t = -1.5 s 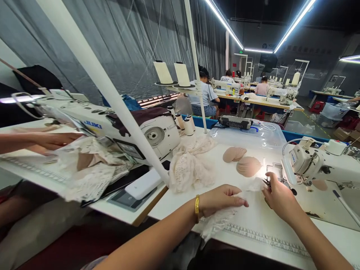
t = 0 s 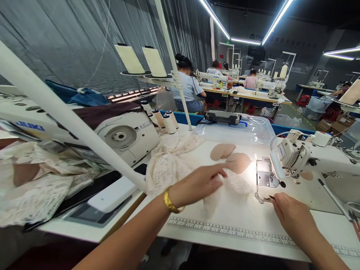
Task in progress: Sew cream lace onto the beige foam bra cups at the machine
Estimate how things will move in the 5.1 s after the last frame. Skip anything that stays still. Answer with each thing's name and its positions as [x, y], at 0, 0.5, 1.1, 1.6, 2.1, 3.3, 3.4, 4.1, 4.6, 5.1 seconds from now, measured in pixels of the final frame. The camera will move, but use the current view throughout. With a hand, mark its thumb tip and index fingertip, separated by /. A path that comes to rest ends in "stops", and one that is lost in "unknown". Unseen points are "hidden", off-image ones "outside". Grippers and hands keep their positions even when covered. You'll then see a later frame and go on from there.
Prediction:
cream lace piece: [231, 187] [243, 197] [253, 212] [247, 217] [255, 206] [261, 192] [249, 182] [264, 192] [265, 191] [262, 186]
beige foam bra cup: [238, 163] [238, 163] [238, 163] [238, 163] [240, 162] [252, 180] [250, 176] [265, 190] stops
black thread snips: [270, 200] [336, 219] stops
left hand: [222, 183]/[230, 166] [236, 183]/[239, 189] [255, 217]/[253, 193] [255, 197]/[249, 203] [236, 157]/[238, 157] [240, 179]/[240, 180] [237, 177]/[240, 173] [259, 188]/[257, 193] [264, 189]/[260, 193] [266, 184]/[264, 183]
right hand: [275, 200]/[279, 209] [255, 216]/[252, 201] [261, 192]/[263, 199] [263, 198]/[259, 201] [264, 183]/[264, 192] [274, 191]/[271, 193] [270, 189]/[264, 192] [278, 192]/[269, 192] [278, 192]/[268, 190] [278, 190]/[270, 187]

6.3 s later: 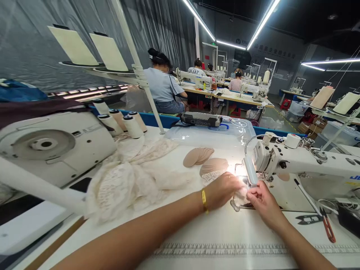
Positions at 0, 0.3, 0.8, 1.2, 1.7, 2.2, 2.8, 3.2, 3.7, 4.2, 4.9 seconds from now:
cream lace piece: [239, 194] [228, 203] [236, 220] [235, 216] [238, 213] [241, 240] [253, 226] [252, 225] [248, 212] [247, 207] [246, 200]
beige foam bra cup: [242, 194] [236, 205] [238, 220] [239, 217] [242, 216] [250, 219] [252, 204] [252, 203] [248, 197] [247, 193] [243, 188]
left hand: [238, 193]/[243, 195] [232, 209]/[235, 210] [230, 217]/[237, 201] [232, 200]/[236, 196] [240, 201]/[245, 199] [239, 235]/[239, 242] [237, 213]/[243, 216] [238, 213]/[243, 214] [233, 199]/[238, 203] [229, 195]/[235, 197] [231, 192]/[239, 194]
right hand: [249, 193]/[249, 189] [240, 217]/[243, 200] [258, 207]/[245, 196] [247, 215]/[253, 193] [246, 216]/[255, 194] [255, 204]/[248, 199] [258, 195]/[250, 198] [258, 194]/[251, 196] [262, 194]/[252, 195] [263, 193]/[257, 198] [265, 188]/[257, 186]

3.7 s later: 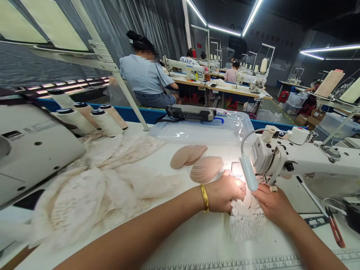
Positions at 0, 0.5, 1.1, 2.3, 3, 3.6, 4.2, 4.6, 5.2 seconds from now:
cream lace piece: [247, 218] [247, 212] [245, 205] [244, 190] [246, 194] [248, 196] [244, 193] [245, 196] [239, 179]
beige foam bra cup: [247, 200] [246, 195] [242, 190] [243, 186] [243, 187] [243, 187] [242, 187] [244, 191] [240, 176]
left hand: [231, 203]/[236, 208] [226, 199]/[233, 202] [228, 195]/[237, 197] [229, 191]/[240, 195] [233, 191]/[241, 193] [233, 193]/[243, 194] [234, 194]/[241, 194] [238, 202]/[236, 206] [245, 189]/[241, 191]
right hand: [262, 195]/[252, 197] [264, 195]/[257, 199] [266, 190]/[258, 187] [257, 193]/[250, 190] [263, 188]/[258, 189] [263, 187]/[260, 190] [264, 191]/[260, 189] [256, 203]/[251, 207] [256, 193]/[251, 193]

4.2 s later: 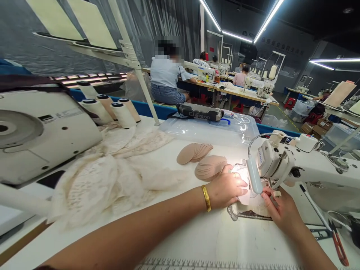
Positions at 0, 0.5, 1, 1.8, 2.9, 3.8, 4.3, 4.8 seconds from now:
cream lace piece: [246, 195] [247, 198] [242, 181] [240, 170] stops
beige foam bra cup: [245, 190] [245, 194] [242, 179] [242, 170] stops
cream lace piece: hidden hidden hidden [172, 189] [219, 236] [215, 236] [217, 231] [232, 211]
beige foam bra cup: hidden hidden hidden [180, 160] hidden [219, 202] [222, 218] [238, 203]
left hand: [235, 196]/[242, 196] [239, 204]/[237, 208] [246, 191]/[243, 193] [175, 183]/[181, 183] unknown
right hand: [266, 195]/[262, 193] [257, 207]/[251, 210] [258, 197]/[253, 197] [233, 232]/[225, 225] [239, 200]/[241, 209] [235, 204]/[235, 209] [246, 216]/[245, 221] [247, 204]/[241, 212]

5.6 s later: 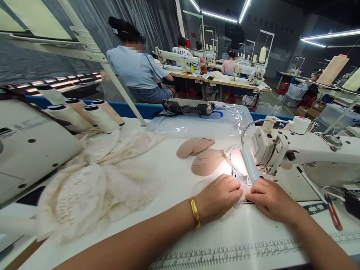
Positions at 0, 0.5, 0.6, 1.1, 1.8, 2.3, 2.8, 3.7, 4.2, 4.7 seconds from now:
cream lace piece: [241, 197] [239, 199] [240, 197] [238, 187] [238, 186] [225, 208] [226, 214] [238, 204] [244, 221] [249, 213]
beige foam bra cup: [244, 193] [244, 193] [245, 191] [244, 190] [243, 189] [230, 207] [230, 221] [246, 214] [246, 195] [249, 191]
right hand: [257, 197]/[248, 203] [257, 196]/[249, 199] [257, 195]/[249, 198] [256, 186]/[249, 185] [256, 187]/[249, 187] [240, 202]/[244, 184] [243, 230]/[251, 199] [249, 223]/[251, 195] [261, 188]/[251, 194] [261, 186]/[253, 188]

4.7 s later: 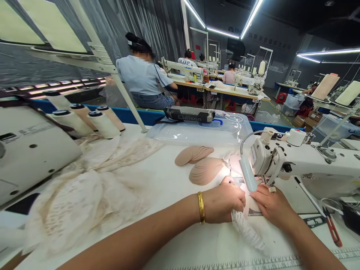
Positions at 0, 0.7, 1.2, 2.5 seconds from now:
cream lace piece: [246, 227] [245, 217] [244, 210] [244, 198]
beige foam bra cup: [247, 202] [246, 197] [243, 192] [242, 188]
left hand: [235, 216]/[235, 220] [235, 207]/[233, 210] [232, 197]/[231, 204] [240, 208]/[241, 200]
right hand: [260, 197]/[252, 200] [261, 197]/[251, 198] [255, 210]/[246, 217] [256, 204]/[248, 192]

